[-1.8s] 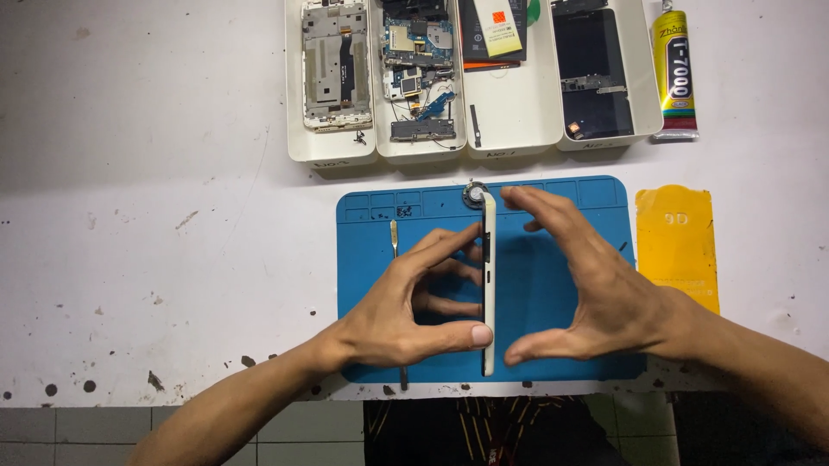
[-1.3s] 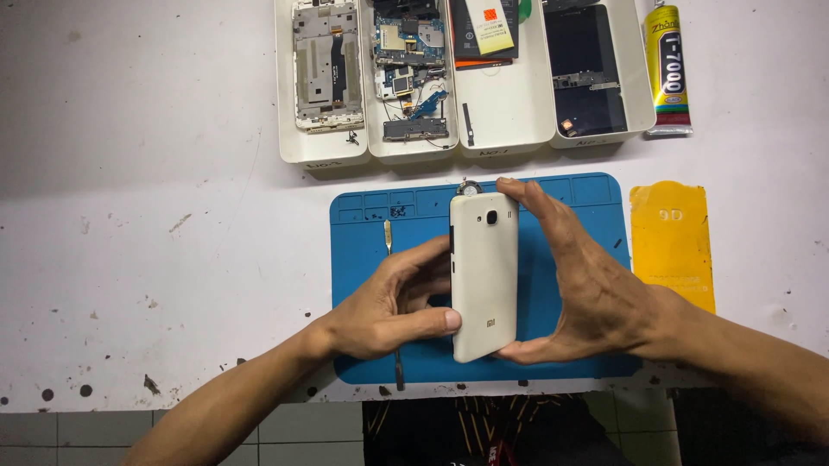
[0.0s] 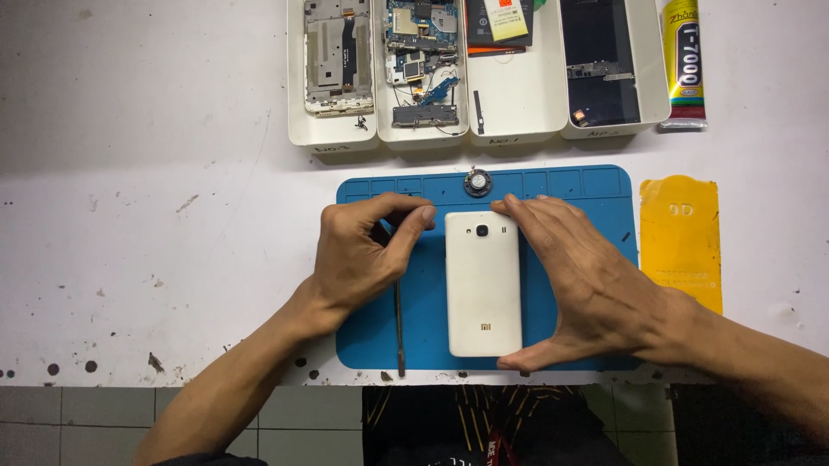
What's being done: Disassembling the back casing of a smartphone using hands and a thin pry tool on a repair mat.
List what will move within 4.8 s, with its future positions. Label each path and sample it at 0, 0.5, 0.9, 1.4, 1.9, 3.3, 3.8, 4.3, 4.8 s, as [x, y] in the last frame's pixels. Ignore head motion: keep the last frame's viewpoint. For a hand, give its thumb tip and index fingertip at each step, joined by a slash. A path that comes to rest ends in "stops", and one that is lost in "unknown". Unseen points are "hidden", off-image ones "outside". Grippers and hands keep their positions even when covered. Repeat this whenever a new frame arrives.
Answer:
white smartphone: [483, 283] [484, 279] [486, 271] [489, 282] [504, 293] [494, 276] [496, 271] [485, 281] [485, 281]
left hand: [430, 211]/[433, 213] [425, 210]/[426, 201] [456, 255]/[451, 199] [456, 266]/[465, 198] [471, 268]/[472, 196] [491, 422]/[495, 419] unknown
right hand: [501, 369]/[509, 204] [501, 365]/[509, 201] [502, 355]/[520, 191] [508, 374]/[549, 185] [520, 393]/[550, 197] [494, 351]/[488, 203] [496, 359]/[483, 203] [558, 199]/[566, 178] [532, 327]/[503, 201]

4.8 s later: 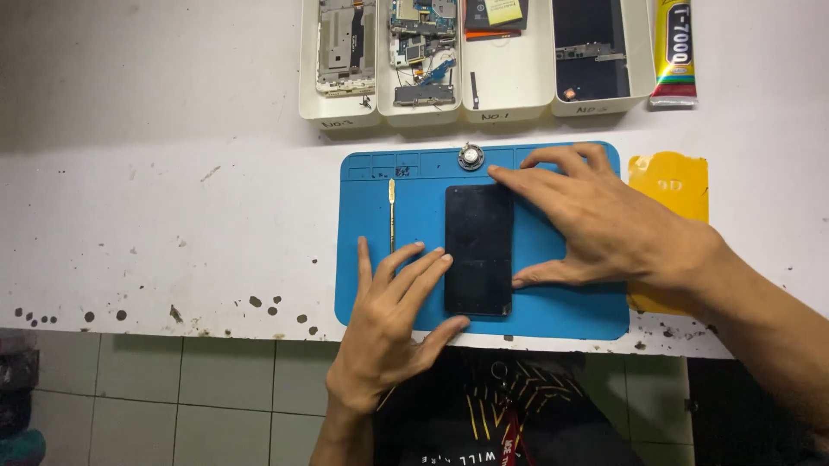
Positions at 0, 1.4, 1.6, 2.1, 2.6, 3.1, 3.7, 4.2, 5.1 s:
left hand: [467, 321]/[446, 259] [461, 322]/[495, 181] [459, 320]/[492, 177] [453, 326]/[480, 168] [467, 249]/[486, 162] [443, 190]/[468, 157] [471, 221]/[467, 159] [448, 177]/[459, 166] [468, 269]/[470, 146]
right hand: [517, 290]/[492, 168] [752, 264]/[754, 264] [730, 268]/[737, 266] [717, 272]/[726, 272] [608, 297]/[616, 271] [481, 292]/[497, 270] [450, 293]/[476, 274] [447, 311]/[477, 268] [435, 318]/[482, 265]

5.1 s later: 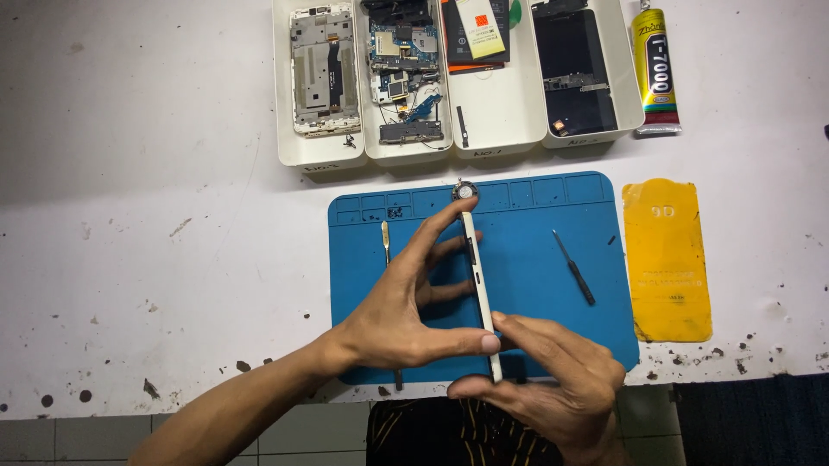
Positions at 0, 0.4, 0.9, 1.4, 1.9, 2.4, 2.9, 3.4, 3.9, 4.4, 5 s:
white smartphone: [481, 295] [480, 292] [477, 289] [470, 290] [474, 284] [487, 283] [483, 284] [478, 278] [474, 279] [473, 287] [473, 287]
left hand: [494, 343]/[479, 202] [487, 309]/[482, 207] [478, 283]/[479, 211] [457, 253]/[466, 209] [448, 242]/[454, 212] [459, 323]/[462, 262] [454, 332]/[469, 249] [452, 327]/[459, 254] [406, 281]/[416, 265] [432, 321]/[430, 278] [446, 321]/[445, 279]
right hand: [452, 383]/[497, 321] [467, 386]/[495, 316] [475, 370]/[492, 320] [473, 395]/[490, 305] [488, 347]/[497, 305] [548, 306]/[523, 266] [520, 328]/[514, 267] [519, 318]/[513, 261] [537, 295]/[526, 278] [509, 327]/[470, 281] [524, 324]/[504, 269]

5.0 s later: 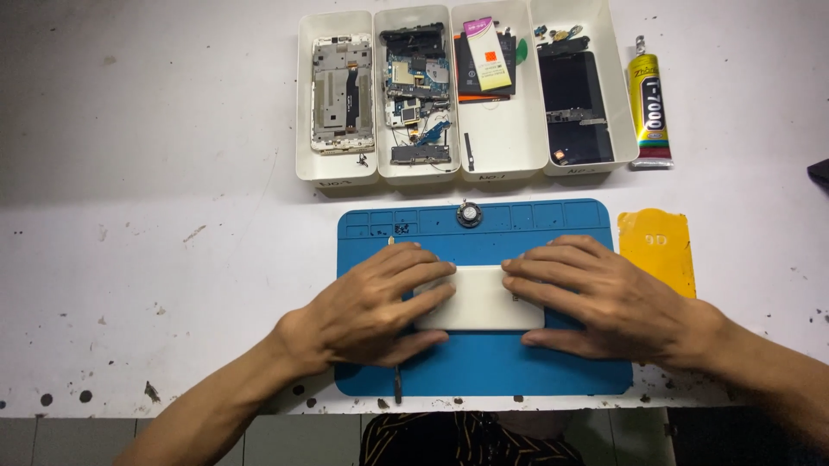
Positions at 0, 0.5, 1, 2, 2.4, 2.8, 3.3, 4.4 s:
thin metal pry tool: [398, 375] [398, 375] [398, 375] [398, 375] [395, 325] [393, 321] [428, 314] [549, 294]
left hand: [448, 334]/[448, 293] [446, 343]/[447, 297] [427, 335]/[432, 301] [379, 260]/[394, 264] [385, 293]/[361, 322] [391, 336]/[373, 322] [426, 314]/[425, 308] [470, 335]/[486, 300]
right hand: [522, 341]/[505, 286] [529, 345]/[506, 292] [540, 337]/[516, 302] [586, 235]/[575, 219] [583, 239]/[574, 219] [578, 240]/[577, 210] [538, 312]/[526, 291] [553, 295]/[557, 232]

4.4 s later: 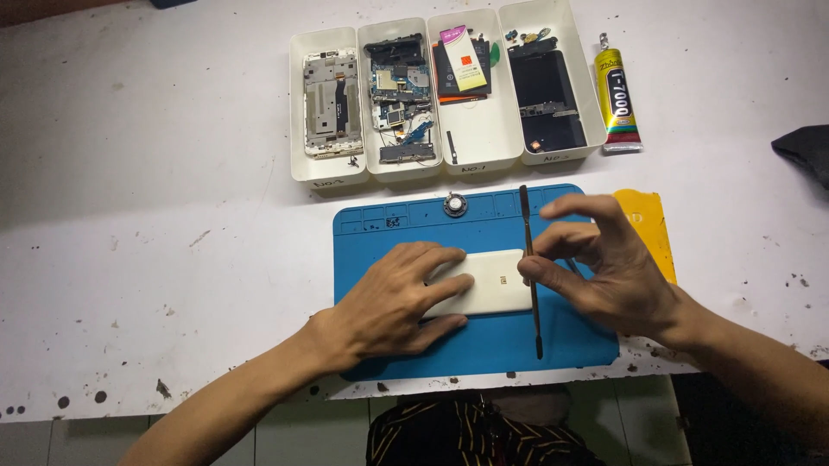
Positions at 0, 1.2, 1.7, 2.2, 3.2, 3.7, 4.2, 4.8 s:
white smartphone: [473, 283] [473, 270] [471, 266] [472, 258] [473, 258] [473, 259] [477, 255] [493, 257]
thin metal pry tool: [531, 272] [642, 261] [663, 190] [648, 180] [646, 269] [624, 254] [614, 266] [608, 263]
left hand: [461, 316]/[473, 282] [452, 291]/[469, 266] [455, 275]/[458, 266] [456, 268]/[444, 264] [467, 259]/[441, 264] [464, 257]/[438, 266] [468, 263]/[440, 263] [466, 256]/[455, 261]
right hand: [532, 270]/[531, 210] [558, 263]/[533, 262] [588, 230]/[566, 226] [583, 219]/[573, 219] [547, 280]/[544, 254] [538, 270]/[535, 245] [536, 273]/[528, 252] [532, 272]/[534, 251]

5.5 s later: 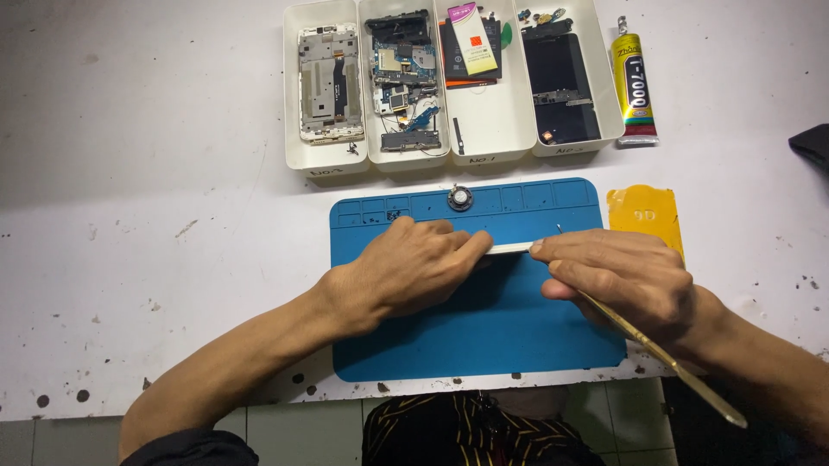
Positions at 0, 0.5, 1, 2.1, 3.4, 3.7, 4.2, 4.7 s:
thin metal pry tool: [635, 334] [606, 360] [588, 363] [669, 267] [634, 350] [617, 353] [561, 357] [634, 304]
left hand: [479, 253]/[457, 258] [480, 251]/[457, 257] [477, 250]/[456, 257] [465, 246]/[454, 258] [481, 253]/[458, 255] [474, 251]/[457, 255] [467, 247]/[456, 257] [463, 246]/[455, 263]
right hand: [540, 295]/[548, 270] [530, 303]/[547, 281] [524, 300]/[546, 282] [556, 267]/[550, 241] [543, 312]/[542, 283] [533, 311]/[535, 284] [512, 313]/[515, 291] [532, 283]/[524, 264]

